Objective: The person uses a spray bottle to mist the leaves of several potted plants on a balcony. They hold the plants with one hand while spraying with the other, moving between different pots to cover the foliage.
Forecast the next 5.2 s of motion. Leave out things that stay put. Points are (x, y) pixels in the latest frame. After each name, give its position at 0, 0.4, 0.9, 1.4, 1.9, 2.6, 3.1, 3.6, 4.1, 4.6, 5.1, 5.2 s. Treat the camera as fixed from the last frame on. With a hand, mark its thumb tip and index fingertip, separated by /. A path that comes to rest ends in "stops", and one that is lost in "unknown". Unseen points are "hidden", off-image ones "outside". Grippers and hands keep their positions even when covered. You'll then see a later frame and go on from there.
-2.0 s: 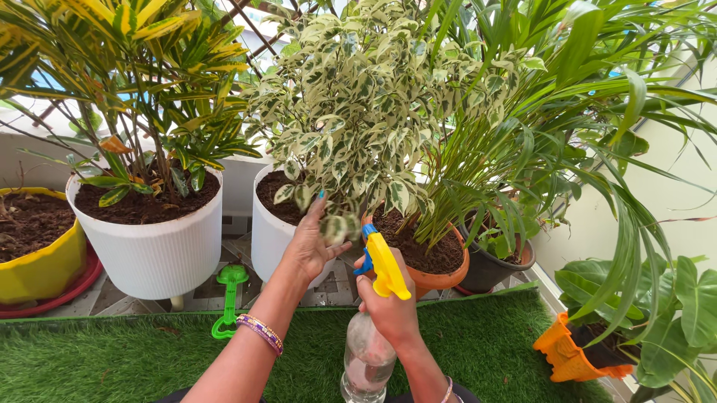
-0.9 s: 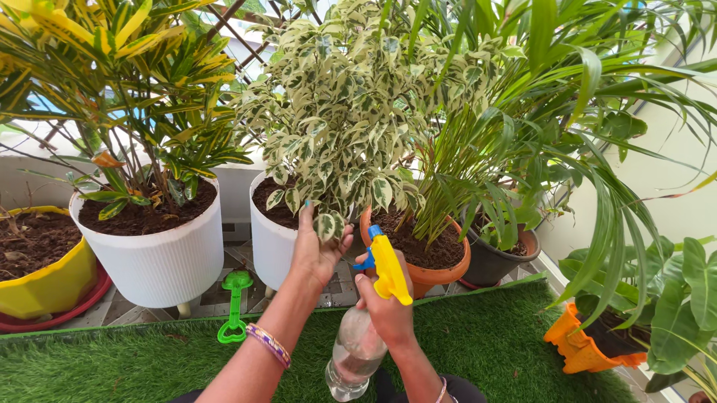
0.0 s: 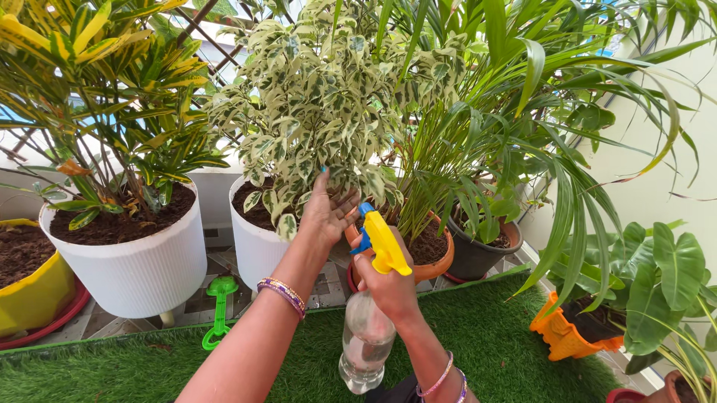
clear spray bottle with yellow and blue trigger head: (372, 308) (371, 305) (377, 305) (387, 299) (393, 290) (407, 299) (402, 308) (376, 327) (380, 322) (389, 315) (398, 315) (399, 315)
left hand: (325, 168)/(344, 182) (330, 184)/(337, 185) (323, 180)/(339, 190) (304, 203)/(332, 209) (312, 228)/(343, 223) (376, 185)/(374, 188) (350, 205)/(358, 203) (333, 219)/(335, 210) (333, 220)/(334, 211) (337, 214)/(345, 216) (352, 159)/(337, 180) (353, 152)/(343, 174)
right hand: (357, 256)/(363, 240) (360, 254)/(367, 233) (371, 255)/(378, 236) (385, 250)/(396, 230) (388, 243)/(396, 225) (404, 263)/(412, 246) (391, 275)/(399, 254) (355, 293)/(355, 276) (363, 284)/(366, 265) (382, 277)/(388, 257) (393, 281)/(402, 259) (393, 282)/(400, 261)

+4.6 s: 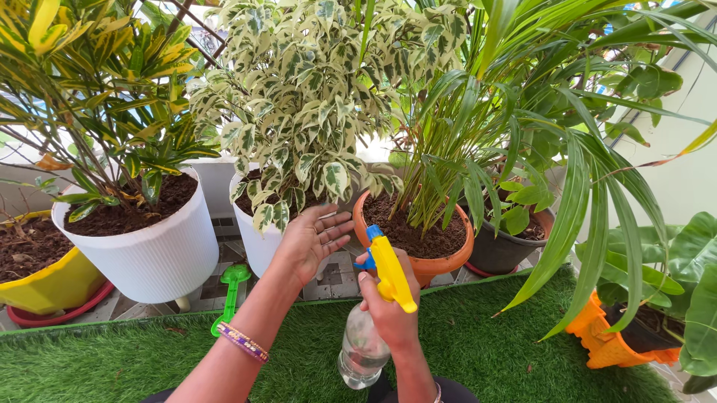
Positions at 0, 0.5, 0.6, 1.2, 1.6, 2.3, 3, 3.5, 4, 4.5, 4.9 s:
clear spray bottle with yellow and blue trigger head: (369, 317) (375, 318) (376, 319) (368, 319) (365, 317) (375, 314) (376, 317) (366, 319) (346, 302) (337, 305) (356, 285)
left hand: (324, 205)/(337, 207) (334, 145)/(330, 169) (338, 138)/(337, 162) (337, 196)/(346, 191) (335, 189)/(341, 193) (255, 157)/(272, 154) (339, 94)/(353, 120) (334, 154)/(338, 158) (338, 161)/(343, 152) (333, 158)/(335, 156) (323, 133)/(322, 124)
right hand: (363, 275)/(371, 254) (373, 280)/(383, 257) (372, 281)/(382, 258) (360, 280)/(364, 263) (360, 279)/(370, 252) (373, 277)/(382, 253) (371, 281)/(380, 255) (370, 283)/(379, 260) (341, 255)/(349, 236) (326, 251)/(334, 231) (355, 228)/(364, 205)

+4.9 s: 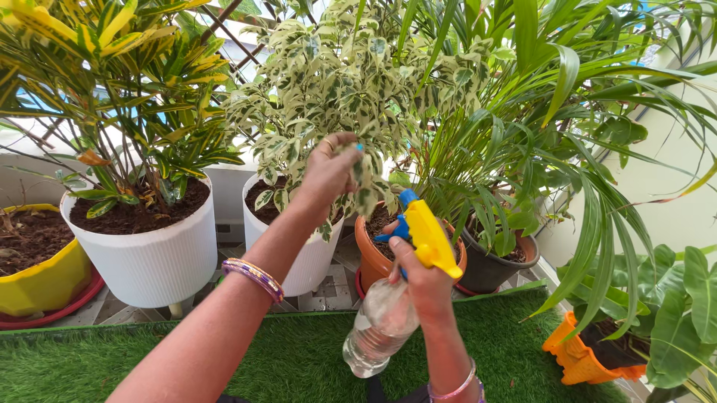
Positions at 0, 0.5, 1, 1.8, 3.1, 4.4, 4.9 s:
clear spray bottle with yellow and blue trigger head: (393, 294) (403, 266) (399, 234) (392, 214) (398, 229) (405, 248) (412, 252)
left hand: (359, 151)/(356, 142) (277, 48)/(264, 57) (329, 57)/(276, 15) (341, 94)/(329, 69) (359, 91)/(323, 61) (314, 95)/(293, 77) (361, 122)/(334, 115)
right hand: (394, 242)/(401, 220) (405, 209)/(405, 191) (393, 174)/(393, 158) (381, 144)/(387, 135) (384, 156)/(389, 148) (397, 179)/(403, 171) (400, 183)/(408, 170)

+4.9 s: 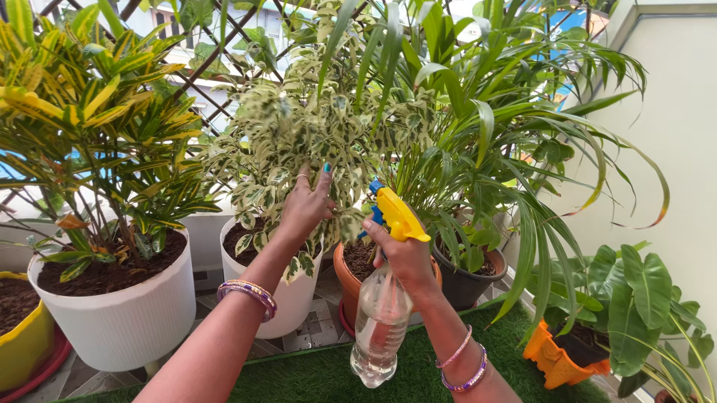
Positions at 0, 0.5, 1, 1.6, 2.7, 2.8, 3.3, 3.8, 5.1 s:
clear spray bottle with yellow and blue trigger head: (385, 287) (383, 294) (388, 300) (376, 313) (360, 336) (359, 337) (357, 338) (351, 341) (332, 359)
left hand: (328, 171)/(304, 166) (333, 165)/(343, 183) (325, 164)/(337, 189) (323, 189)/(317, 183) (323, 215)/(316, 203) (319, 217)/(314, 203) (317, 224)/(316, 209) (323, 226)/(319, 213) (313, 255)/(288, 229)
right hand: (368, 225)/(374, 211) (362, 233)/(365, 220) (367, 241)/(373, 220) (355, 255)/(363, 229) (340, 284)/(350, 273) (343, 285)/(353, 275) (343, 287)/(352, 277) (340, 293)/(347, 286) (323, 329)/(331, 318)

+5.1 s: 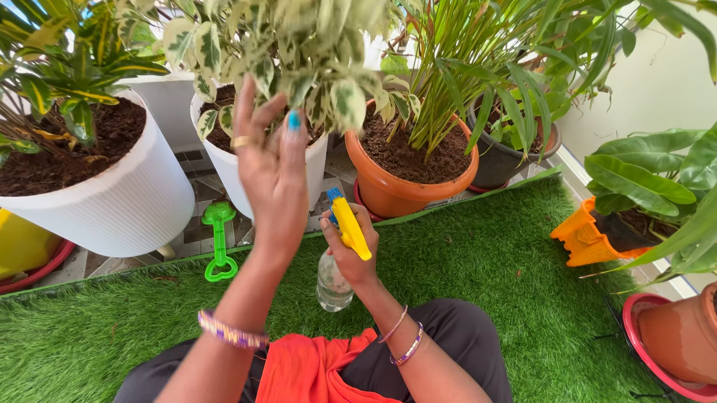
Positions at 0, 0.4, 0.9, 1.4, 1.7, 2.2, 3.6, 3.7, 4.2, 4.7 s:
clear spray bottle with yellow and blue trigger head: (337, 256) (333, 262) (333, 265) (336, 263) (336, 268) (333, 278) (325, 297) (324, 296) (324, 285) (305, 289)
left hand: (295, 130)/(249, 86) (304, 228)/(302, 210) (324, 274)/(319, 242) (340, 274)/(327, 245) (339, 278)/(328, 250) (312, 280)/(314, 257) (287, 275)/(284, 261) (284, 267)/(282, 254) (255, 194)/(259, 181) (231, 147)/(279, 141)
right hand: (325, 223)/(335, 210) (322, 229)/(331, 218) (323, 231)/(331, 222) (317, 236)/(327, 220) (314, 261)/(326, 230) (310, 285)/(311, 245) (303, 297)/(302, 247) (302, 293)/(303, 248) (304, 275)/(311, 234) (296, 285)/(299, 244)

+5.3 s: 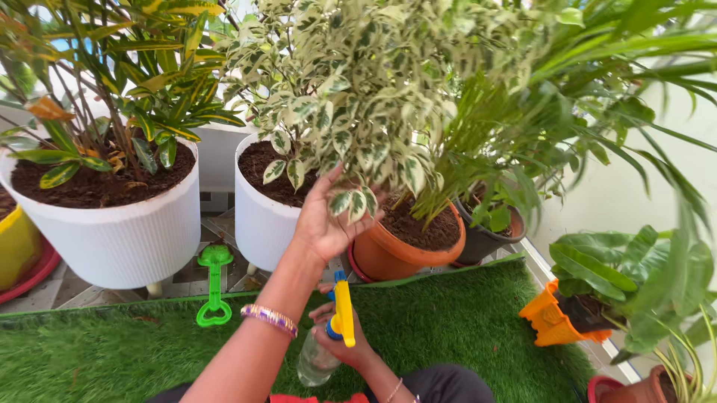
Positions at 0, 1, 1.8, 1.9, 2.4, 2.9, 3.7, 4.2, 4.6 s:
clear spray bottle with yellow and blue trigger head: (329, 336) (398, 326) (379, 300) (379, 306) (373, 320) (379, 322) (379, 333) (383, 336) (390, 338)
left hand: (337, 166)/(363, 176) (357, 182)/(376, 189) (348, 200)/(359, 188) (346, 200)/(356, 187) (344, 202)/(358, 194) (344, 202)/(350, 191) (343, 201)/(346, 189) (341, 202)/(346, 192) (344, 205)/(356, 196)
right hand: (315, 331)/(322, 290) (370, 306)/(380, 262) (350, 289)/(360, 290) (353, 297)/(368, 299) (347, 315)/(356, 270) (354, 312)/(361, 274) (348, 330)/(352, 286) (356, 327)/(361, 289) (365, 331)/(370, 294)

